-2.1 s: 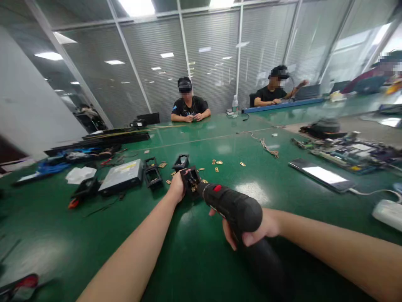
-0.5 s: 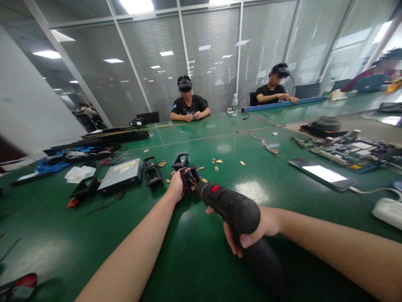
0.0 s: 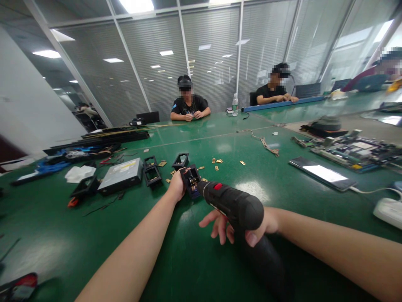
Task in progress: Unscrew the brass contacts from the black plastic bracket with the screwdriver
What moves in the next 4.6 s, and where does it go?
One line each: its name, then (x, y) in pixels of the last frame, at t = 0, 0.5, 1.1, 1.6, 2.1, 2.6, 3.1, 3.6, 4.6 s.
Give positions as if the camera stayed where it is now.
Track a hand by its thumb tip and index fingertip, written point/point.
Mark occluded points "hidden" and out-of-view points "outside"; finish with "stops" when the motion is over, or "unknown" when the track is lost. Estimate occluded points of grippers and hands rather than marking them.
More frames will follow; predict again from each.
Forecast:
black and red cordless screwdriver: (241, 213) (243, 209) (243, 210) (243, 210) (246, 208) (248, 207) (244, 210) stops
right hand: (254, 257)/(205, 226) (256, 249)/(231, 243) (257, 248)/(231, 243) (258, 249)/(232, 244) (259, 248)/(230, 241) (259, 246)/(237, 231) (257, 254)/(236, 239) (255, 252)/(236, 242) (253, 249)/(230, 240)

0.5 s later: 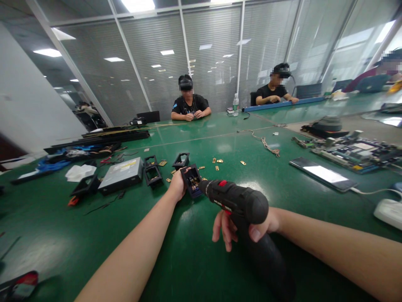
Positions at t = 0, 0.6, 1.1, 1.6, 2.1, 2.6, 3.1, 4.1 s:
right hand: (257, 248)/(232, 243) (257, 248)/(231, 242) (259, 248)/(233, 244) (260, 248)/(230, 240) (260, 246)/(237, 231) (258, 254)/(237, 239) (256, 251)/(236, 242) (254, 249)/(230, 239)

